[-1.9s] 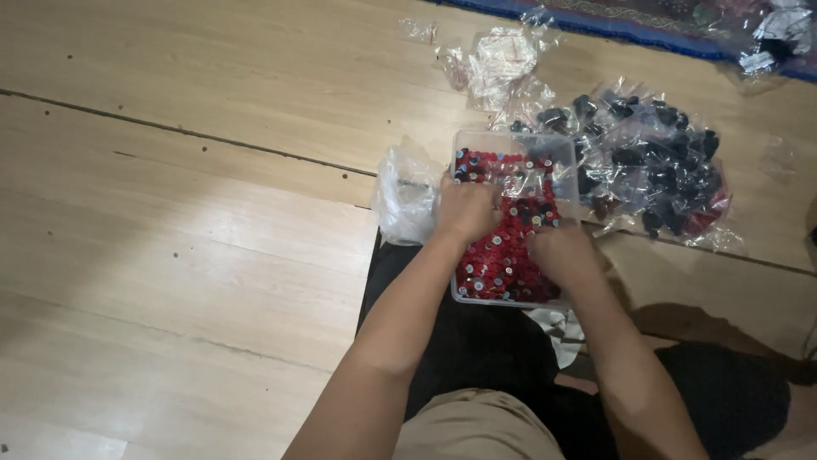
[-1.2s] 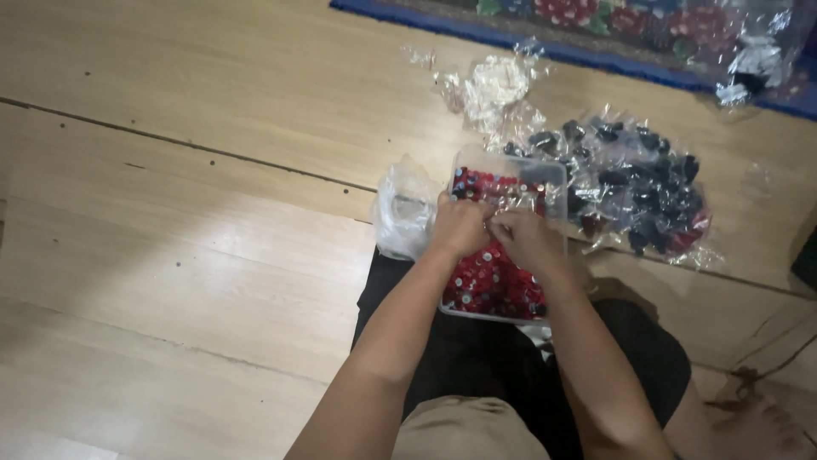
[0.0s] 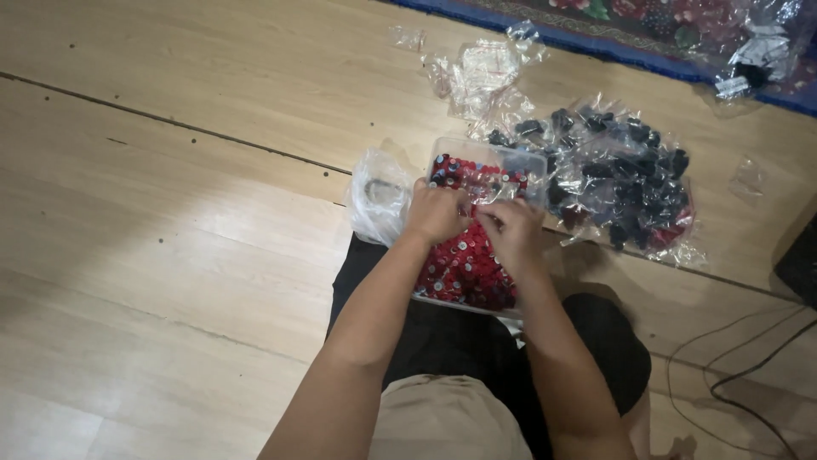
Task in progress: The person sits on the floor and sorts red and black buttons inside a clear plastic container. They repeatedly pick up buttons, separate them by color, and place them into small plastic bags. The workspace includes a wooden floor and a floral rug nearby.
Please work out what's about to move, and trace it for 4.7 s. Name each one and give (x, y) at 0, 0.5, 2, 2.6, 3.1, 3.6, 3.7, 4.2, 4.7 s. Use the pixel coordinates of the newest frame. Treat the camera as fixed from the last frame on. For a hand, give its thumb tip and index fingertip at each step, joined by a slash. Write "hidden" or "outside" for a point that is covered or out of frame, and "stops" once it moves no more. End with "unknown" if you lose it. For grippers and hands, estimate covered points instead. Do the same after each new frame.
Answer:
clear plastic container of buttons: (479, 229) (479, 229) (476, 224) (461, 234) stops
small clear plastic bag: (492, 192) (485, 188) (479, 220) (458, 225) (461, 217) stops
left hand: (465, 217)/(464, 213) (467, 206)/(464, 204) (463, 174)/(460, 170) (447, 186)/(440, 178) stops
right hand: (478, 217)/(474, 213) (480, 218)/(485, 199) (485, 250)/(491, 240) (467, 263)/(474, 256) (460, 256)/(468, 242) (454, 253)/(450, 247) stops

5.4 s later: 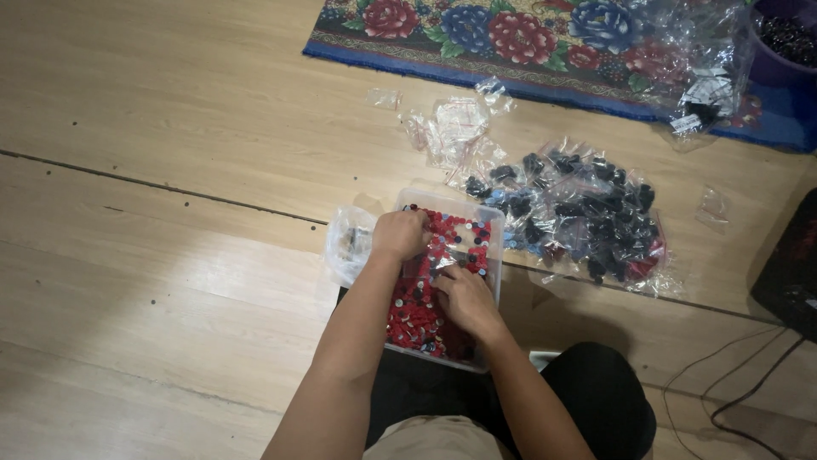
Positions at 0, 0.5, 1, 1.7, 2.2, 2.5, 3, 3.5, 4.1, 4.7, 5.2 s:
small clear plastic bag: (443, 259) (446, 256) (448, 261) (450, 264) (478, 272) (478, 272) (480, 275) (473, 274) hidden hidden hidden
right hand: (441, 296)/(436, 291) (449, 289)/(446, 283) (453, 298)/(446, 298) (457, 289)/(441, 285) (423, 286)/(419, 281) (428, 288)/(429, 287) (410, 270)/(411, 272) (461, 242)/(458, 235) (445, 226)/(441, 217) (437, 238)/(435, 234) (439, 238)/(440, 236)

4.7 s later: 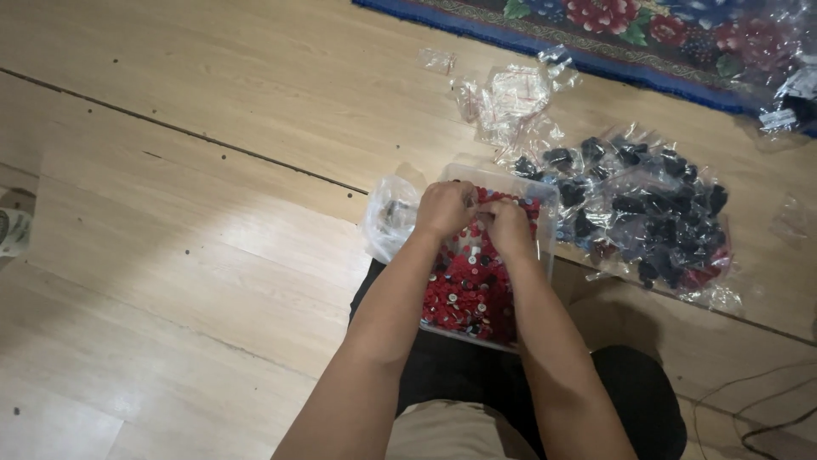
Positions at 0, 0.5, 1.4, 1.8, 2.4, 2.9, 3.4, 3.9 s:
right hand: (478, 216)/(476, 212) (480, 217)/(482, 214) (482, 223)/(471, 210) (493, 244)/(485, 244) (487, 234)/(482, 224) (468, 247)/(467, 235) (479, 256)/(474, 237) (457, 265)/(456, 249)

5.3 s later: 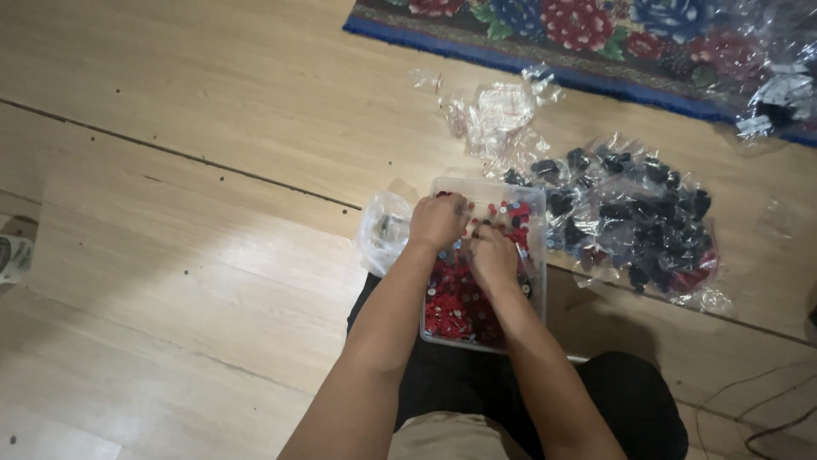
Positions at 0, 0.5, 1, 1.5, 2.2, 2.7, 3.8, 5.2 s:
small clear plastic bag: (516, 254) (500, 268) (498, 264) hidden hidden hidden hidden hidden
left hand: (465, 217)/(461, 210) (481, 238)/(477, 229) (476, 231)/(474, 225) (461, 229)/(457, 221) stops
right hand: (469, 251)/(473, 249) (500, 232)/(497, 224) (502, 229)/(497, 223) (454, 278)/(472, 230) unknown

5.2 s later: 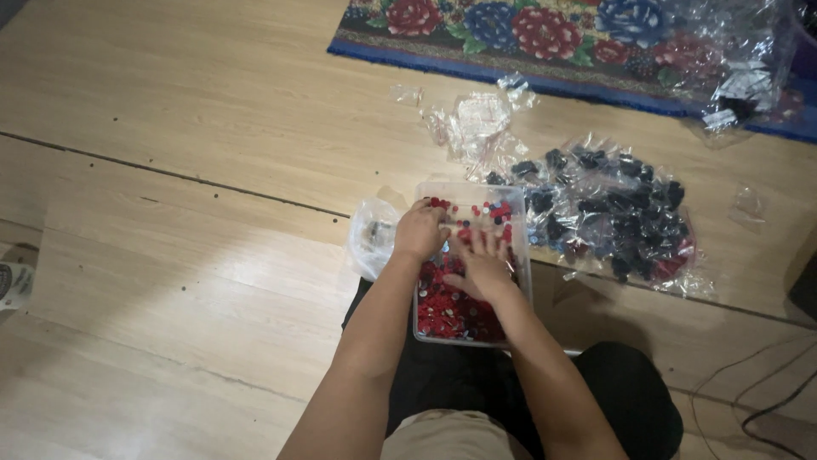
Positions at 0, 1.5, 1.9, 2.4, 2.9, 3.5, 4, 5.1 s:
right hand: (439, 280)/(452, 235) (441, 285)/(444, 286) (447, 278)/(449, 280) (441, 284)/(445, 281) (444, 280)/(445, 278) (443, 280)/(445, 278) (444, 281)/(445, 280) (460, 267)/(455, 260)

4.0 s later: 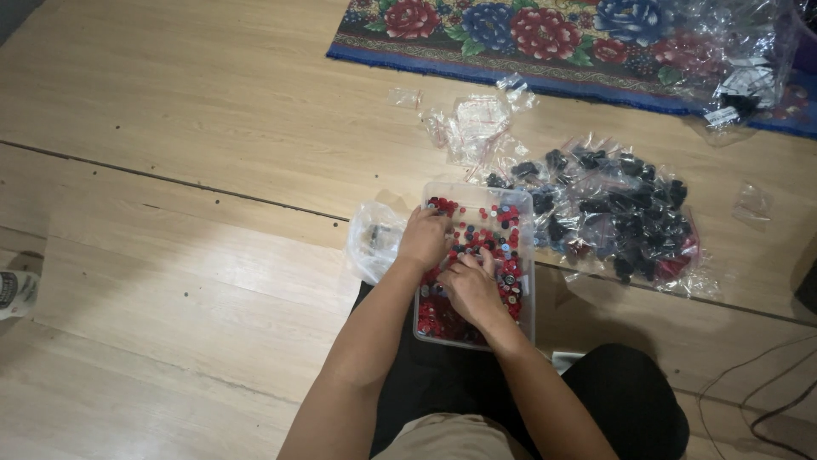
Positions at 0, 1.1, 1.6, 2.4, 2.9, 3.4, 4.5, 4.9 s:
small clear plastic bag: hidden hidden (484, 272) (474, 284) (474, 284) (474, 284) (454, 239) (451, 234)
left hand: (451, 240)/(449, 232) (455, 238)/(452, 232) (473, 259)/(473, 251) (465, 269)/(470, 256) (464, 270)/(468, 257) (464, 271)/(471, 255) (447, 247)/(451, 231) (448, 248)/(452, 232)
right hand: (441, 283)/(441, 283) (456, 269)/(451, 262) (483, 250)/(479, 237) (462, 268)/(459, 268) (464, 270)/(459, 269) (464, 271)/(459, 267) (465, 266)/(461, 263) (466, 245)/(462, 236)

